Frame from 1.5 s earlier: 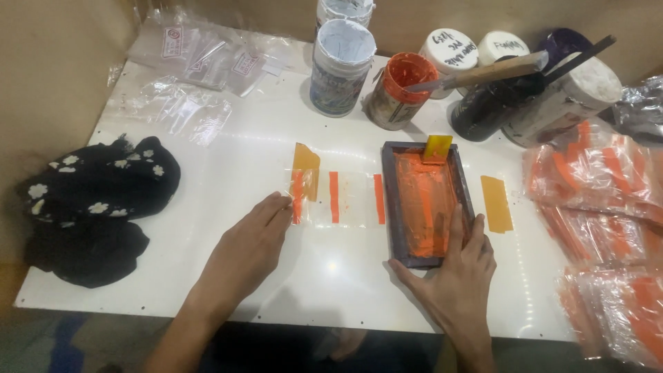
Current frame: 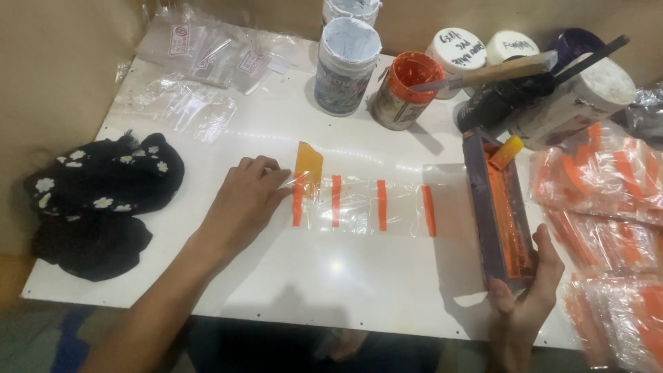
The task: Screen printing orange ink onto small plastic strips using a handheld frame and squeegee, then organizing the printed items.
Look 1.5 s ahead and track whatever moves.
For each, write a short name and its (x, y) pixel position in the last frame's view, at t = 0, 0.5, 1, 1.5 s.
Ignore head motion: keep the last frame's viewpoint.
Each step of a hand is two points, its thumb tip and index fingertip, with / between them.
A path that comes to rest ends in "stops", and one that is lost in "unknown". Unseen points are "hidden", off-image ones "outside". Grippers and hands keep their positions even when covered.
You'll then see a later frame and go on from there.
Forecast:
dark screen printing frame with orange ink: (499, 210) (486, 214) (315, 208) (219, 216)
small yellow squeegee: (506, 153) (491, 153) (324, 128) (238, 142)
left hand: (285, 189)/(289, 177) (283, 178)/(283, 181) (260, 205)/(279, 229) (159, 217)/(188, 230)
right hand: (500, 277)/(544, 227) (476, 275)/(531, 225) (294, 298)/(364, 208) (376, 227)/(387, 191)

